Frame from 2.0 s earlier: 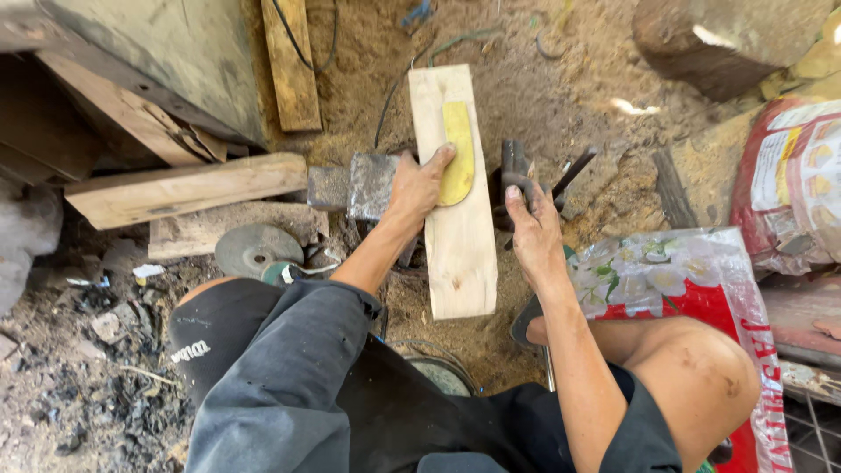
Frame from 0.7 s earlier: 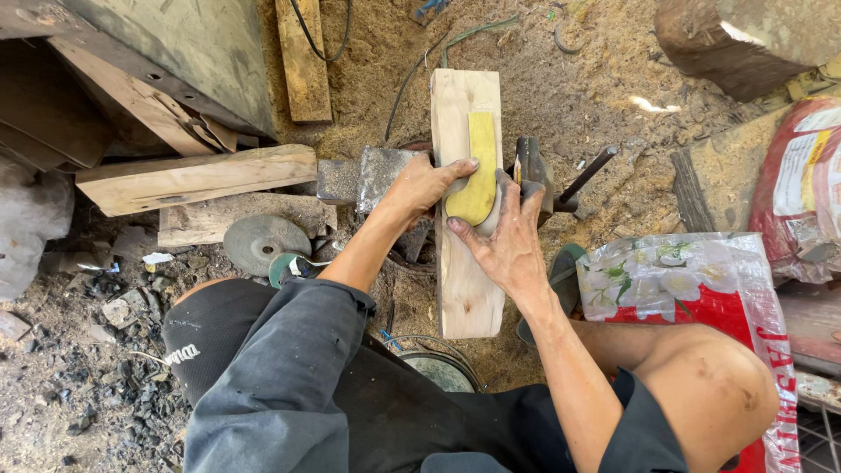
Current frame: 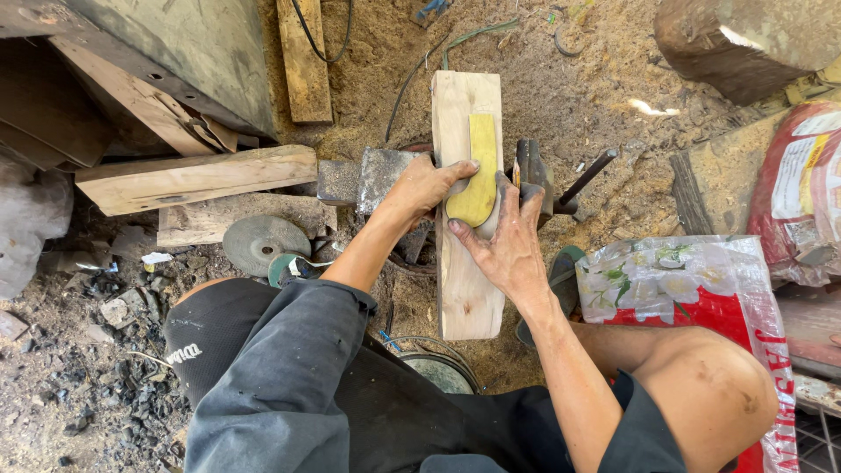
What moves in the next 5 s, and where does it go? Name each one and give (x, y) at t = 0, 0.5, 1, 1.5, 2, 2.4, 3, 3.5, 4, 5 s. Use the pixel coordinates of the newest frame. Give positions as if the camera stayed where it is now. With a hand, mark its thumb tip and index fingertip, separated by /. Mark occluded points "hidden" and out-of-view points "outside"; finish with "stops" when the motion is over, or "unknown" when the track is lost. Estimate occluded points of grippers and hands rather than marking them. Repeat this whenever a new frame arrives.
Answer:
yellow curved handle template: (482, 172) (481, 172) (480, 172) (482, 169) (477, 165) (475, 167) (448, 205) (444, 267) (460, 269) (455, 266)
left hand: (471, 168)/(457, 174) (473, 167)/(465, 164) (471, 165)/(467, 160) (474, 162)/(434, 143) (472, 160)/(431, 134) (473, 161)/(425, 129) (430, 184)/(433, 181) (433, 192)/(454, 201) (449, 234)/(431, 217) (452, 257)/(429, 236)
right hand: (451, 227)/(502, 173) (454, 232)/(502, 175) (451, 232)/(499, 175) (469, 239)/(504, 209) (485, 231)/(477, 219) (484, 231)/(476, 220) (489, 223)/(482, 216) (490, 224)/(476, 215) (490, 223)/(482, 214) (497, 218)/(480, 213)

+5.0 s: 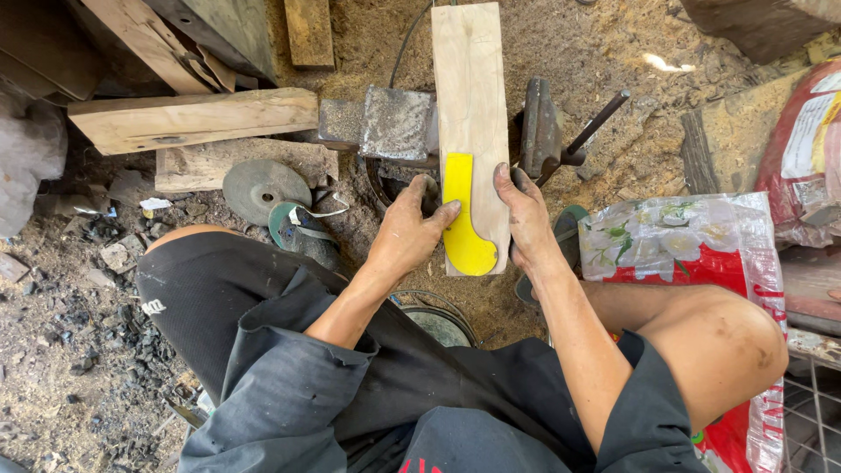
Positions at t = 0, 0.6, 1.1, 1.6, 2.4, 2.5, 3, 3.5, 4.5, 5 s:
yellow curved handle template: (459, 218) (460, 219) (459, 214) (437, 168) (464, 175) (479, 192) (470, 199) stops
left hand: (456, 207)/(433, 187) (456, 207)/(428, 182) (453, 203)/(427, 182) (422, 158)/(414, 148) (456, 165)/(453, 156) (476, 178)/(462, 154) (468, 188)/(435, 157) (466, 189)/(439, 159) (470, 190)/(441, 151) (468, 189)/(441, 151)
right hand: (505, 167)/(487, 164) (505, 168)/(487, 165) (503, 166)/(487, 162) (524, 142)/(487, 134) (549, 149)/(501, 153) (531, 171)/(500, 167) (488, 223)/(490, 185) (488, 217)/(494, 181) (516, 203)/(527, 175) (500, 247)/(509, 198)

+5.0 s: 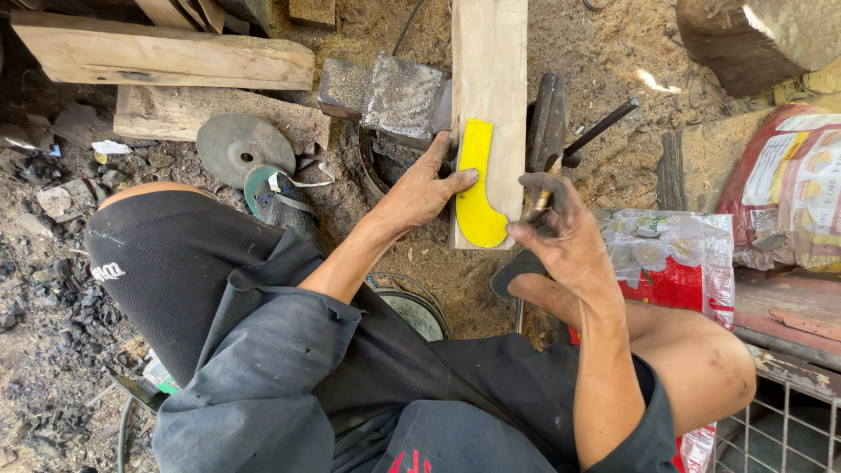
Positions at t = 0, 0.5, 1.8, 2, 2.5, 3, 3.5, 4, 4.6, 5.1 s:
short pencil: (545, 192) (522, 218) (550, 134) (538, 127) (526, 157) (541, 215) (527, 253) (493, 267) (511, 140) (491, 97)
right hand: (505, 237)/(519, 189) (489, 253)/(500, 206) (537, 131)/(536, 128) (529, 125)/(525, 126) (512, 156)/(510, 155) (524, 215)/(527, 206) (514, 248)/(517, 243) (478, 253)/(482, 247) (499, 147)/(505, 143) (480, 107)/(486, 103)

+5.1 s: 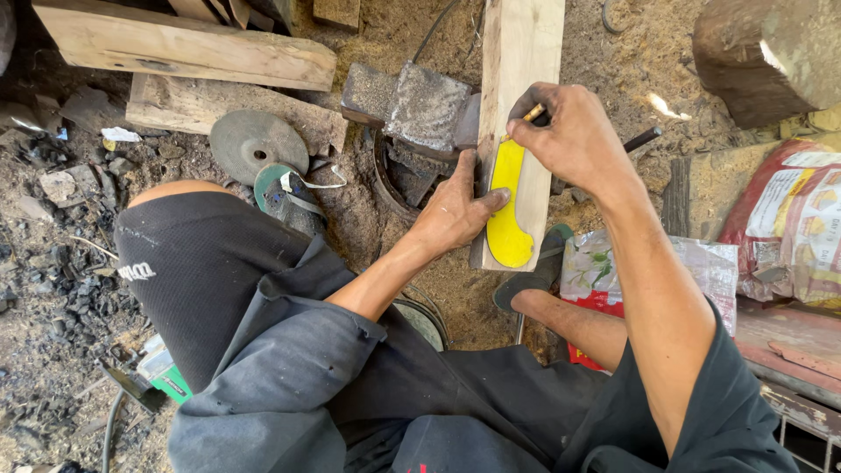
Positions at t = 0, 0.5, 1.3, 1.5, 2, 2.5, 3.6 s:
yellow curved handle template: (505, 204) (503, 207) (497, 206) (491, 205) (482, 210) (486, 114) (531, 160)
short pencil: (528, 118) (533, 114) (564, 251) (586, 226) hidden hidden hidden
left hand: (504, 194)/(465, 150) (503, 198)/(468, 156) (499, 195)/(475, 159) (494, 195)/(468, 157) (491, 209)/(453, 163) (465, 130)/(495, 98) (510, 128)/(523, 98)
right hand: (516, 127)/(521, 123) (519, 123)/(525, 117) (549, 251)/(552, 250) (579, 223)/(580, 218) (531, 229)/(513, 219) (541, 229)/(520, 219) (542, 232)/(519, 220)

